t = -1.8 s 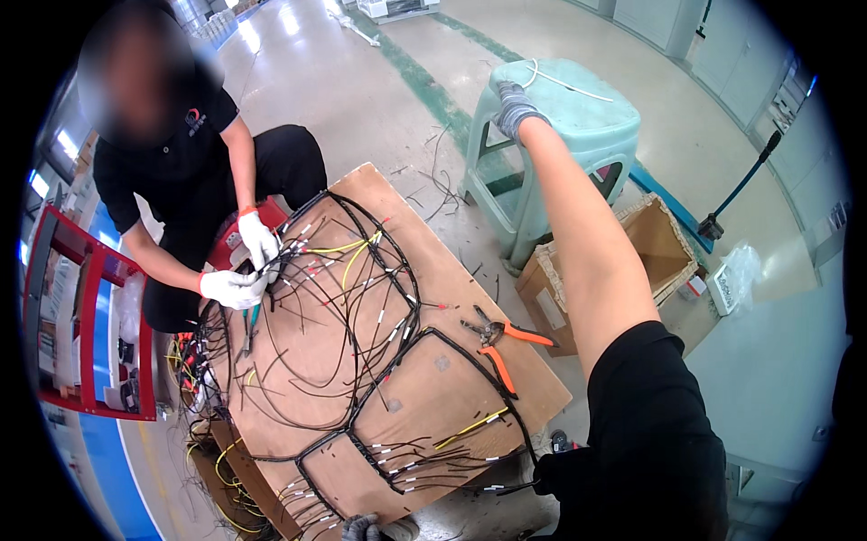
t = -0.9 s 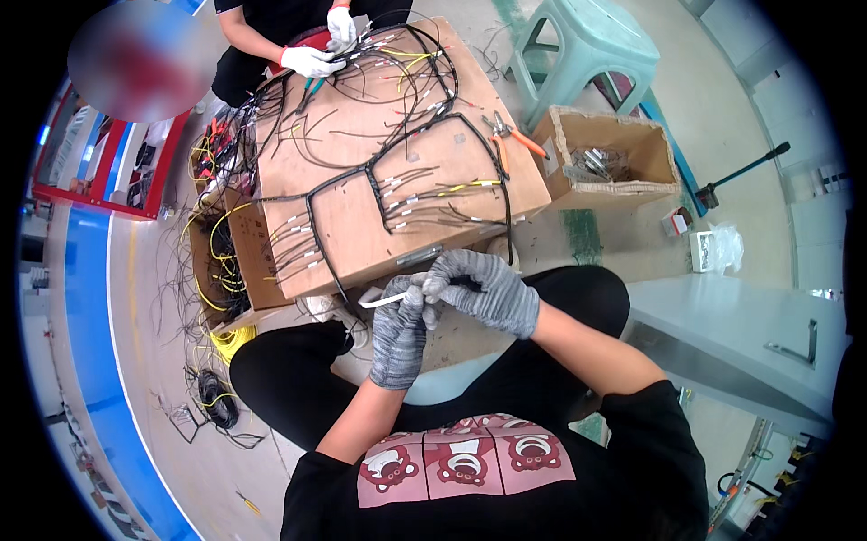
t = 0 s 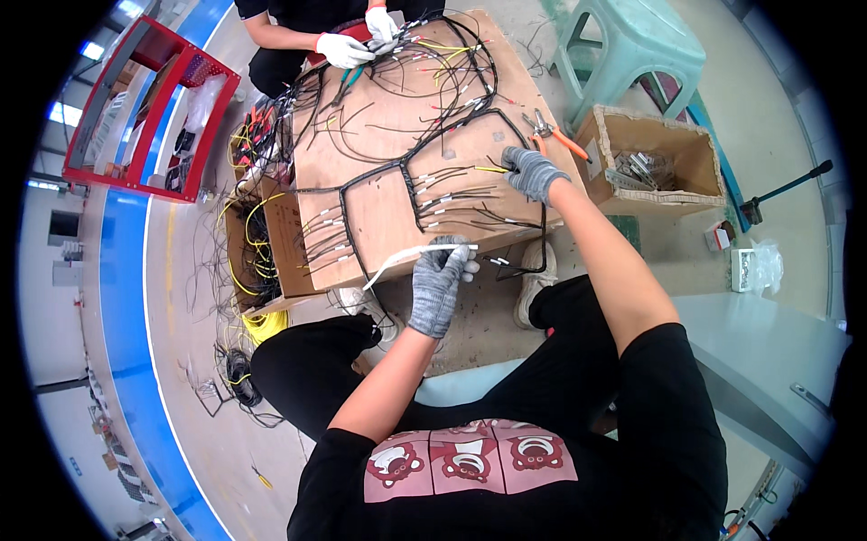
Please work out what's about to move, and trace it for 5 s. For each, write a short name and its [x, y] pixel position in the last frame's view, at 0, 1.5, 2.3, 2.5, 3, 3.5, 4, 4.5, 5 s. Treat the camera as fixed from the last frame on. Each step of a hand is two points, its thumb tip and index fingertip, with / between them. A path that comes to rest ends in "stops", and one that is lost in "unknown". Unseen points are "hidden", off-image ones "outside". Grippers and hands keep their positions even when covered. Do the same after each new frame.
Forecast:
white marker tube: [412, 252] [437, 154] [432, 161] [430, 161] [439, 154] stops
yellow harness wire: [488, 169] [517, 157] [493, 178] [506, 158] [494, 156] stops
left hand: [463, 248]/[464, 242] [471, 156]/[472, 153] [470, 161]/[472, 159] [468, 160]/[471, 158] [470, 155]/[473, 153] stops
right hand: [508, 175]/[507, 168] [500, 150]/[496, 142] [499, 183]/[496, 175] [502, 167]/[505, 158] [495, 165]/[500, 160] [495, 165]/[499, 157] [493, 167]/[498, 157] stops

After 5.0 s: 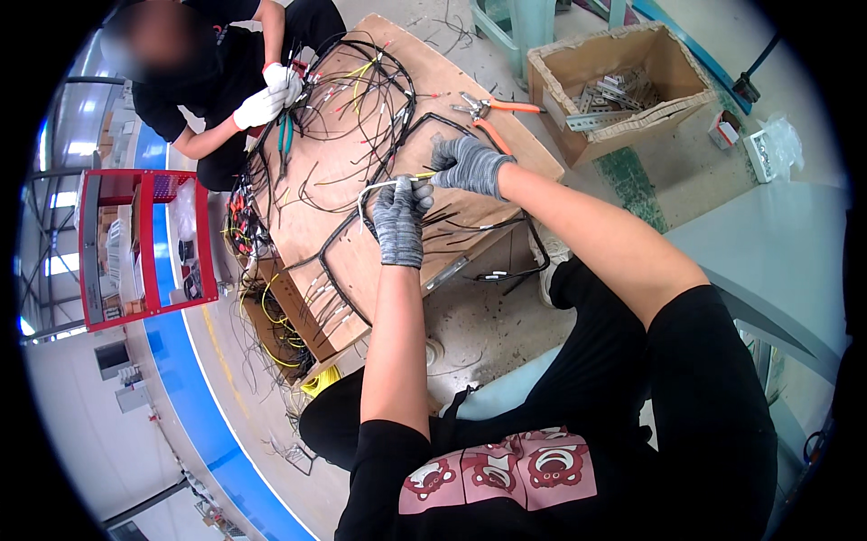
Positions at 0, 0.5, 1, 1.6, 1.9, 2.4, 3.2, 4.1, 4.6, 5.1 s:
yellow harness wire: [427, 174] [425, 170] [424, 170] [424, 169] [426, 170] [424, 172] [422, 172] [421, 168] [422, 167] [413, 164]
left hand: [403, 178]/[410, 176] [402, 180]/[409, 177] [403, 178]/[409, 176] [405, 178]/[410, 174] [406, 177]/[411, 174] [407, 178]/[411, 174] [404, 175]/[410, 179] [406, 173]/[411, 173] [412, 171]/[416, 174] [386, 172]/[390, 173]
right hand: [437, 181]/[439, 167] [433, 181]/[437, 168] [435, 180]/[439, 166] [436, 180]/[440, 167] [436, 179]/[439, 167] [434, 180]/[438, 170] [432, 180]/[438, 168] [432, 179]/[442, 172] [426, 176]/[431, 167] [414, 173]/[425, 169]

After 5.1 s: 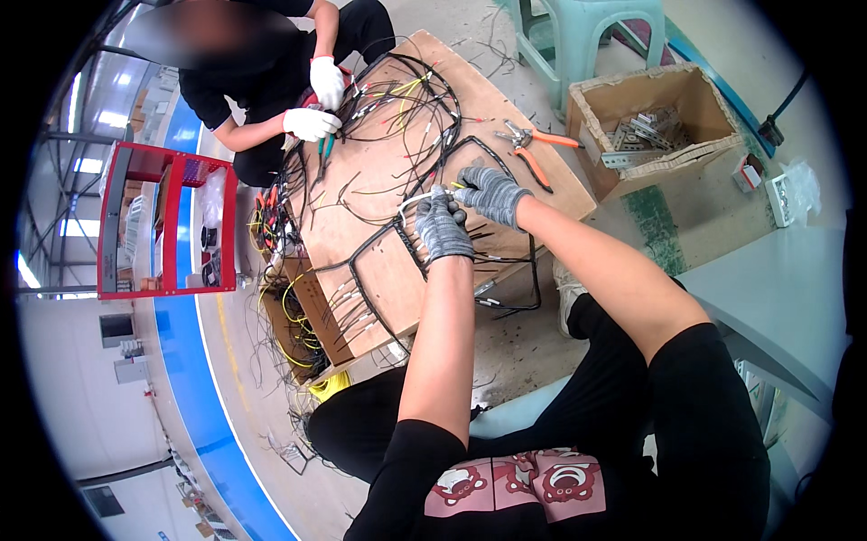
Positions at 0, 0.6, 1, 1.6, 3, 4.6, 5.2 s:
white marker tube: [413, 200] [468, 155] [439, 152] [375, 187] [472, 213] [440, 225] [431, 245]
yellow harness wire: [458, 185] [474, 189] [484, 191] [481, 217] stops
left hand: [427, 189]/[430, 191] [468, 194]/[469, 194] [465, 190]/[464, 192] [438, 221]/[432, 214] [495, 230]/[490, 227] [485, 233]/[485, 232] [464, 237]/[466, 230]
right hand: [454, 193]/[464, 191] [477, 199]/[477, 193] [504, 197]/[502, 192] [506, 197]/[505, 187] [504, 230]/[506, 220] [496, 231]/[496, 227] [492, 231]/[491, 225]

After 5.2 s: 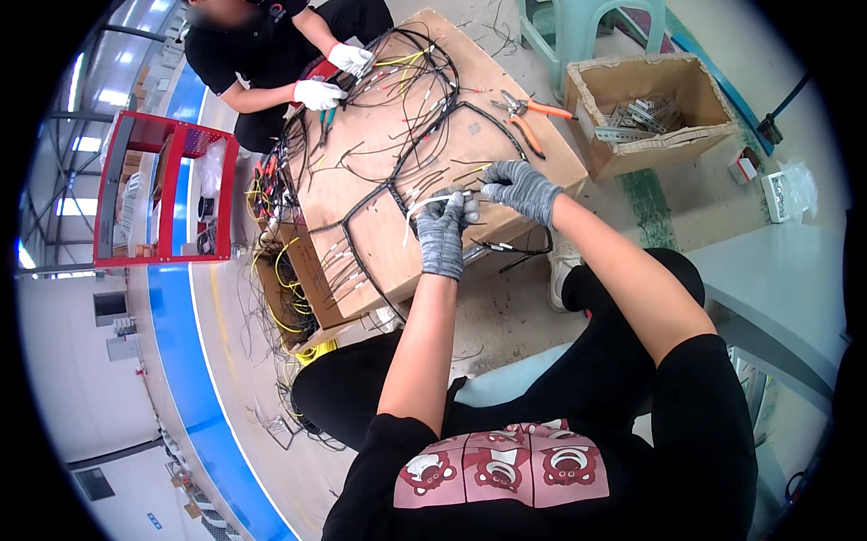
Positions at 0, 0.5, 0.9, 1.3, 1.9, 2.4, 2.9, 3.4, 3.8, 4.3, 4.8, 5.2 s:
white marker tube: [425, 202] [425, 198] [424, 198] [433, 189] [435, 184] [419, 189] [436, 192] [444, 188] [428, 192] [414, 193] [406, 204] [401, 210]
left hand: [457, 194]/[460, 189] [457, 190]/[462, 187] [458, 192]/[462, 189] [459, 187]/[465, 186] [459, 177]/[463, 176] [461, 195]/[463, 196] [461, 187]/[461, 184] [470, 188]/[475, 193] [460, 189]/[464, 195] [439, 189]/[442, 185] [434, 198]/[437, 195] [437, 204]/[436, 197]

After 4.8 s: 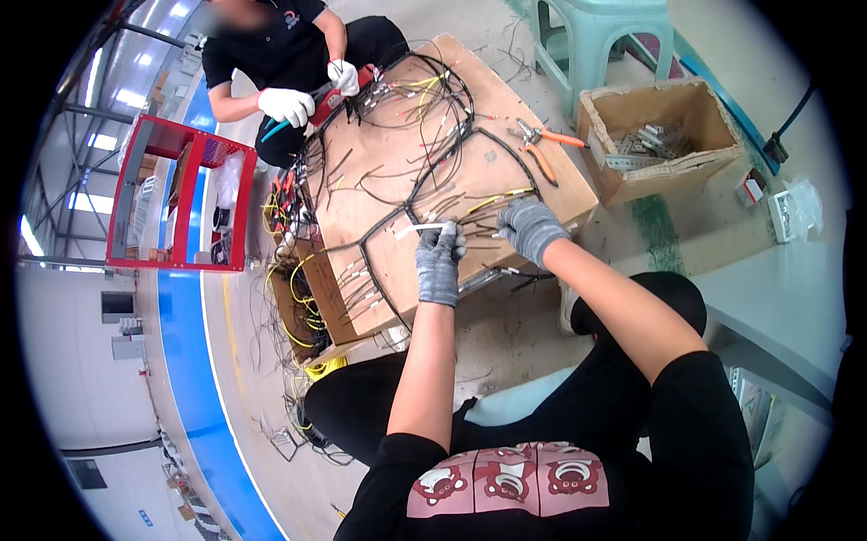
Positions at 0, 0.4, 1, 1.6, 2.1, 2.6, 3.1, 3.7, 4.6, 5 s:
white marker tube: [423, 227] [418, 233] [434, 226] [441, 217] [448, 215] [452, 212] [446, 210] [469, 213] [466, 213] [438, 281]
left hand: [450, 223]/[452, 219] [453, 228]/[451, 222] [462, 222]/[467, 218] [468, 216]/[473, 214] [473, 221]/[478, 219] [468, 214]/[474, 215] [453, 208]/[459, 214] [484, 222]/[487, 220] [478, 222]/[477, 220] [472, 289]/[472, 286]
right hand: [502, 228]/[505, 221] [498, 228]/[500, 220] [493, 224]/[492, 216] [493, 221]/[492, 216] [493, 227]/[494, 222] [490, 228]/[490, 221] [485, 222]/[487, 216] [496, 231]/[499, 223] [521, 233]/[526, 229] [541, 263]/[540, 257]

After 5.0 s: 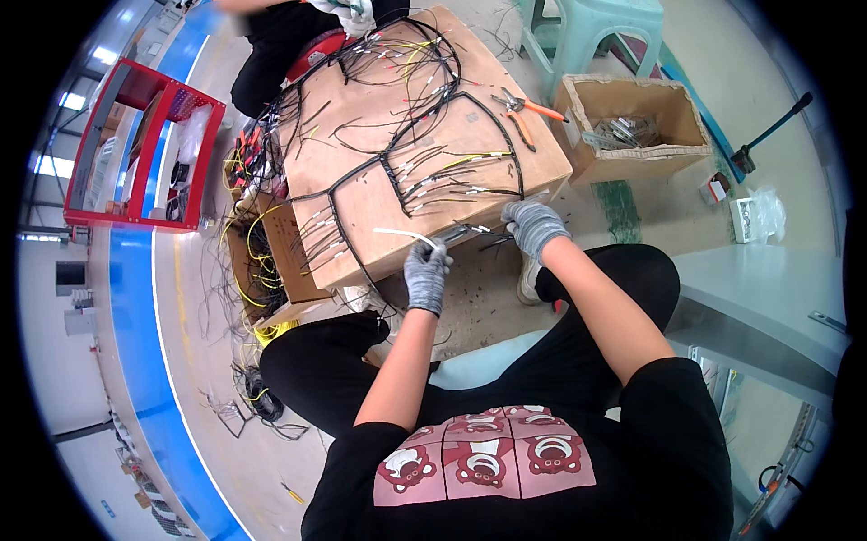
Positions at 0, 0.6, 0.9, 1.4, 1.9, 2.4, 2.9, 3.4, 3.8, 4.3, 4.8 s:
white marker tube: [408, 234] [426, 214] [434, 186] [430, 207] [429, 203] [423, 214] [392, 225] [413, 206] [410, 207] [417, 212] [406, 215]
black harness branch with white-sleeved wires: [496, 234] [488, 230] [486, 224] [485, 224] [475, 219] [469, 222] [468, 223] [464, 213] stops
left hand: [442, 244]/[441, 242] [463, 222]/[459, 214] [464, 206]/[459, 215] [453, 205]/[456, 215] [456, 207]/[456, 207] [454, 210]/[456, 215] [423, 221]/[424, 215] [440, 207]/[441, 199] [439, 209]/[440, 203] [449, 215]/[450, 215] [447, 210]/[448, 217]
right hand: [513, 225]/[512, 218] [496, 230]/[496, 225] [496, 225]/[495, 218] [494, 225]/[494, 220] [478, 223]/[481, 214] [473, 222]/[472, 215] [473, 216]/[472, 210] [470, 215]/[466, 209] [468, 216]/[465, 209] [471, 222]/[471, 216] [465, 218]/[465, 211]

